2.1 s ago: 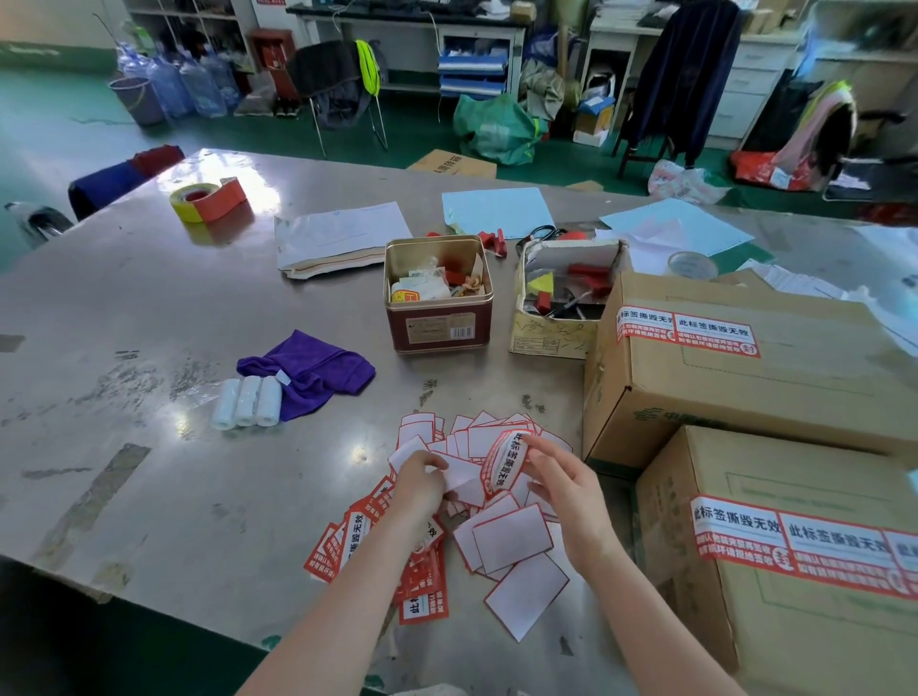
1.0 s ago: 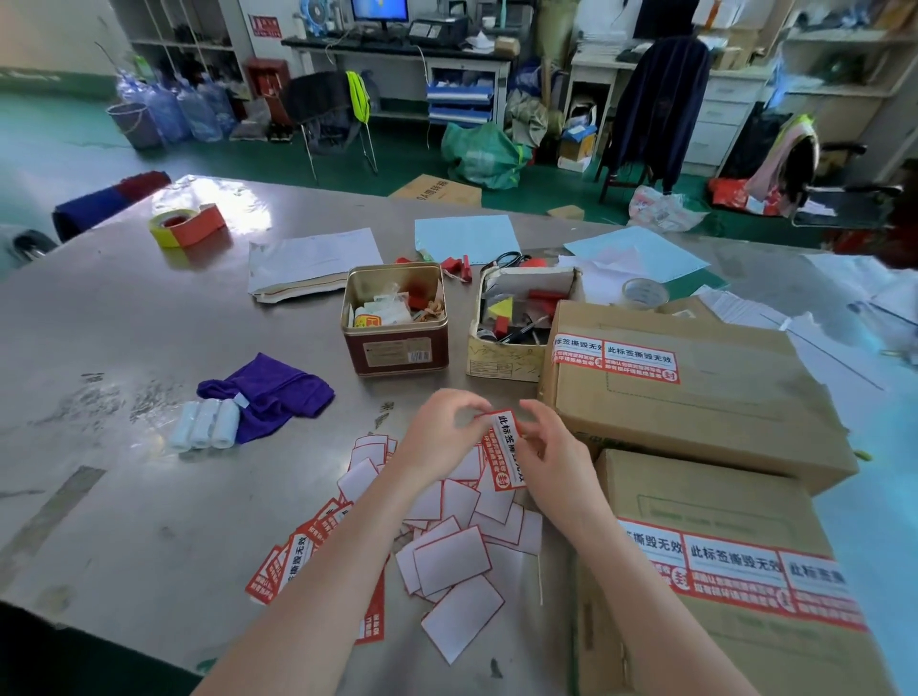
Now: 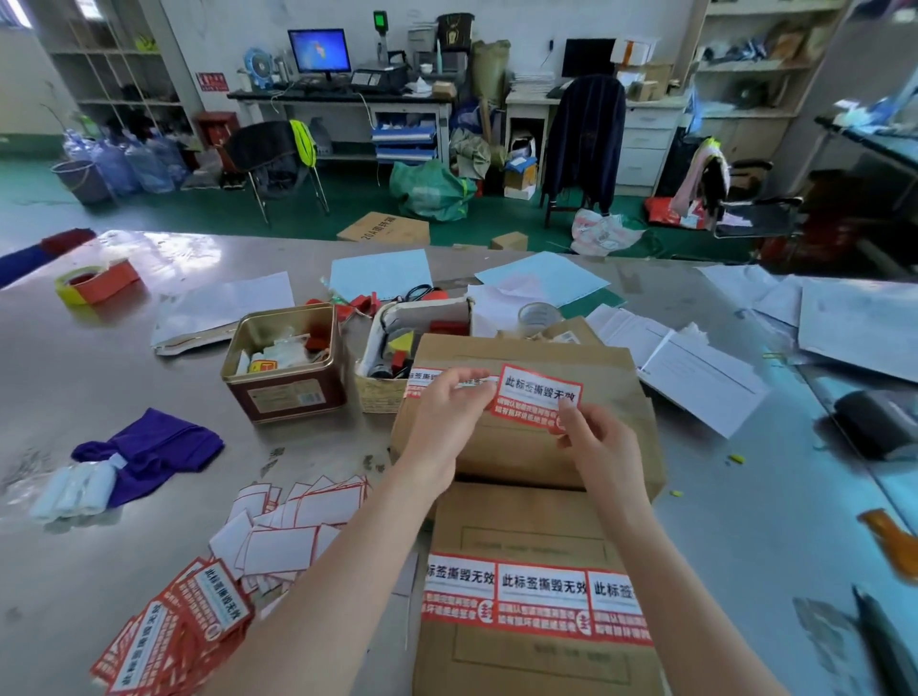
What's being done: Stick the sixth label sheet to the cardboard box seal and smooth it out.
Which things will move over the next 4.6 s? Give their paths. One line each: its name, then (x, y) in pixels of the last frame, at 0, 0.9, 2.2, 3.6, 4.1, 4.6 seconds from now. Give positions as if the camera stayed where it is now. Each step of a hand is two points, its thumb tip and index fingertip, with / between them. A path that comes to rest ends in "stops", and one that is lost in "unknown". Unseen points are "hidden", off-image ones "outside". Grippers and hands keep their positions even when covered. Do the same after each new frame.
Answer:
red and white seal label (sixth): (535, 399) (548, 385) (543, 395) (546, 396) (546, 396) (552, 387)
left hand: (493, 378)/(495, 375) (492, 397)/(503, 378) (524, 401)/(522, 401) (596, 442)/(592, 395) (558, 418)/(554, 398) (505, 423)/(496, 417)
right hand: (564, 398)/(551, 421) (591, 365)/(588, 400) (581, 375)/(600, 407) (632, 379)/(611, 383) (604, 430)/(578, 403) (583, 443)/(552, 431)

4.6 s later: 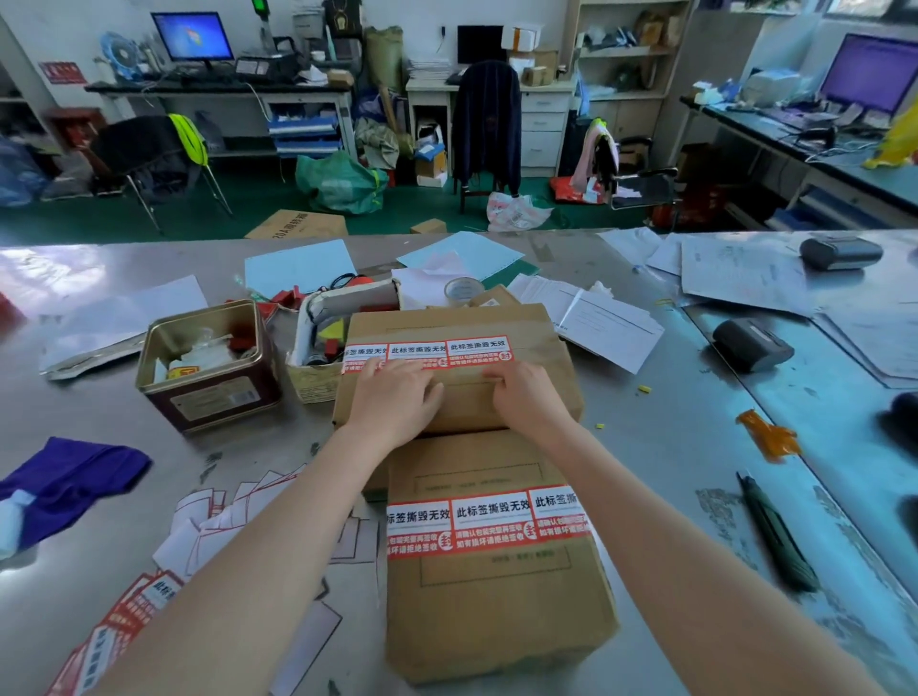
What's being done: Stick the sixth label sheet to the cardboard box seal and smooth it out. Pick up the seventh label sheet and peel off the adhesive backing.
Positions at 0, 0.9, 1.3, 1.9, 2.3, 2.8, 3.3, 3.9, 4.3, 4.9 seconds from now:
red and white seal label (seventh): hidden (155, 629) (141, 621) (145, 621) (143, 626) (157, 618) (140, 617) (123, 612) (122, 610) (128, 604)
left hand: (440, 380)/(432, 377) (135, 568)/(147, 541) (108, 620)/(120, 614) (107, 608)/(120, 606) (104, 605)/(108, 613) (117, 635)/(124, 623) (134, 610)/(141, 627) (136, 623)/(161, 609) stops
right hand: (510, 385)/(483, 380) (222, 522)/(201, 539) (187, 607)/(194, 618) (172, 613)/(183, 608) (158, 624)/(180, 601) (138, 660)/(177, 621) (125, 666)/(159, 635) (113, 653)/(146, 640) (115, 646)/(144, 641) (130, 630)/(148, 640)

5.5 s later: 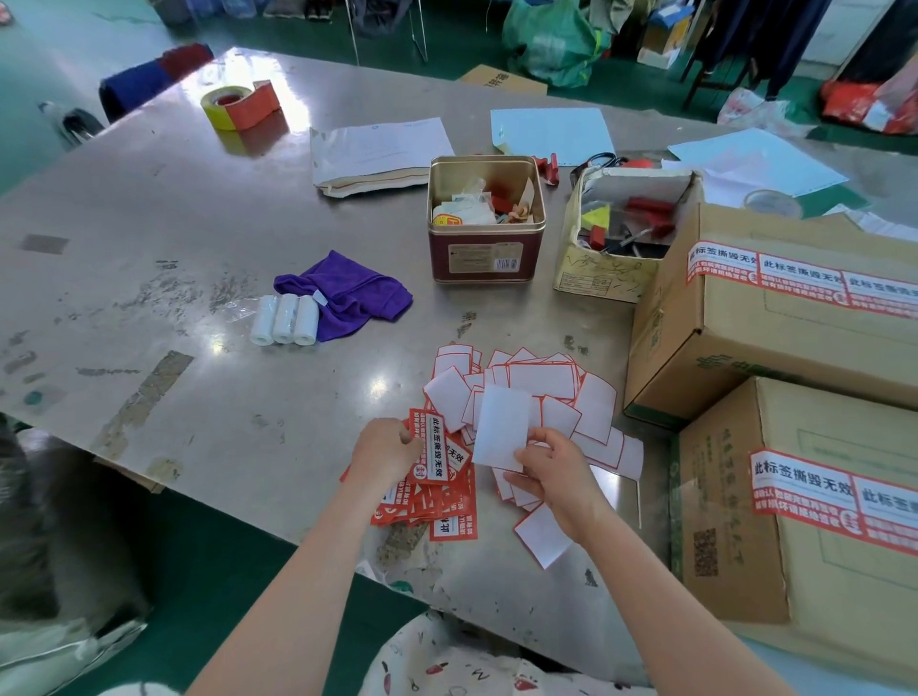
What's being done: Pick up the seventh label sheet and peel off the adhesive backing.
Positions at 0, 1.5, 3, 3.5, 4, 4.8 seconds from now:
red and white seal label (seventh): (502, 426) (541, 427) (509, 430) (535, 436) (610, 438) (619, 441)
white label backing paper: hidden hidden (521, 426) (526, 439) (537, 454) (542, 435)
left hand: (421, 433)/(413, 456) (510, 445)/(524, 444) (492, 411)/(505, 421) (492, 428)/(492, 434) (515, 446)/(535, 444) (549, 398)/(549, 386)
right hand: (517, 450)/(514, 434) (557, 410)/(547, 397) (537, 416)/(526, 424) (565, 420)/(560, 445) (653, 414)/(634, 418) (637, 419)/(641, 409)

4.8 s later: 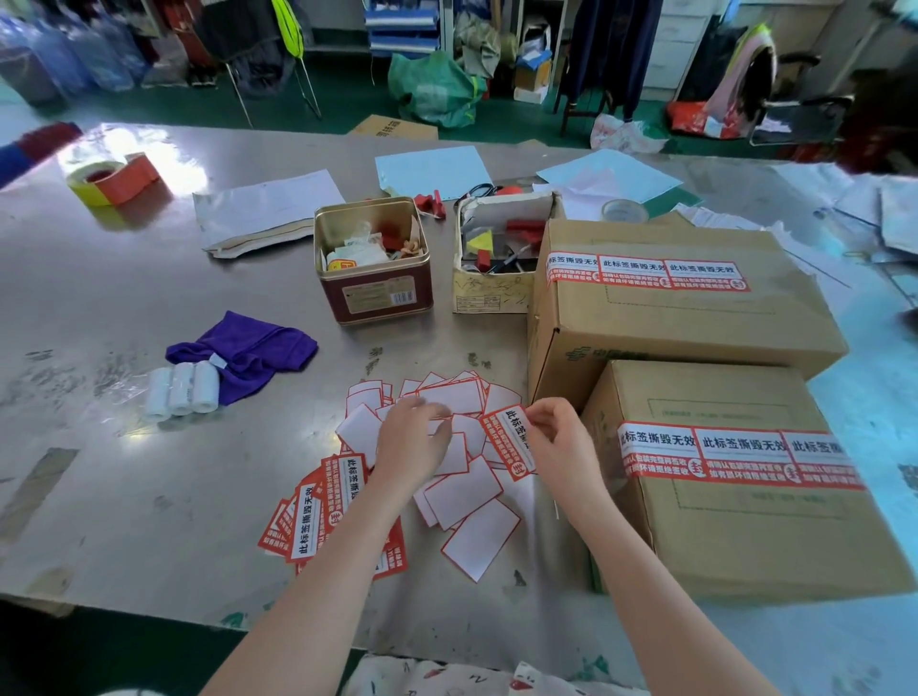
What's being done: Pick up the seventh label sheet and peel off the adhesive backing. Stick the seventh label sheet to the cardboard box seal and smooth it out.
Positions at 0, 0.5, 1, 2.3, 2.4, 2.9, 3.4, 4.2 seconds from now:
red and white seal label (seventh): (511, 441) (510, 419) (582, 365) (804, 260) (799, 255) (790, 272) stops
left hand: (448, 415)/(449, 403) (505, 396)/(498, 389) (564, 353)/(561, 353) (767, 251)/(759, 248) (759, 245)/(754, 242) (724, 270)/(724, 265) (742, 273)/(731, 257) (765, 284)/(739, 306)
right hand: (522, 417)/(524, 407) (526, 404)/(516, 392) (597, 365)/(604, 333) (856, 248)/(850, 272) (844, 242)/(848, 261) (843, 261)/(844, 276) (838, 266)/(836, 278) (836, 265)/(834, 278)

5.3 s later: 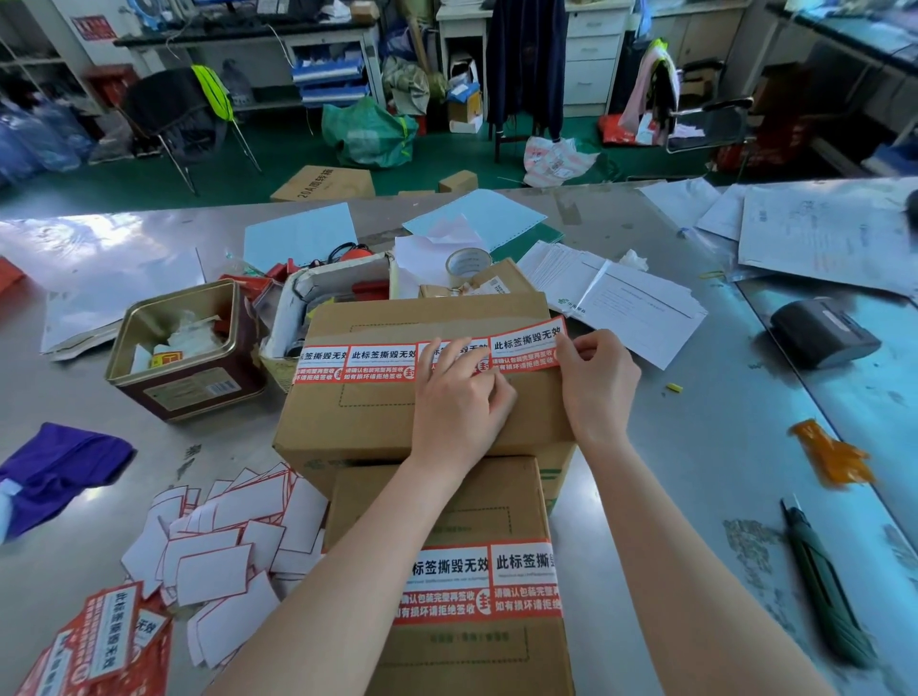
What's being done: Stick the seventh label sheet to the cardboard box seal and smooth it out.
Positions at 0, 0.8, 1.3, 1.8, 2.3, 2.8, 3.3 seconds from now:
left hand: (496, 373)/(491, 381) (495, 372)/(494, 383) (494, 371)/(493, 384) (490, 368)/(492, 382) (486, 363)/(489, 387) (451, 347)/(479, 374) (411, 360)/(400, 337)
right hand: (570, 330)/(569, 349) (574, 344)/(573, 360) (581, 335)/(564, 323) (530, 368)/(535, 339) (530, 364)/(545, 329) (537, 369)/(540, 344) (550, 365)/(550, 380)

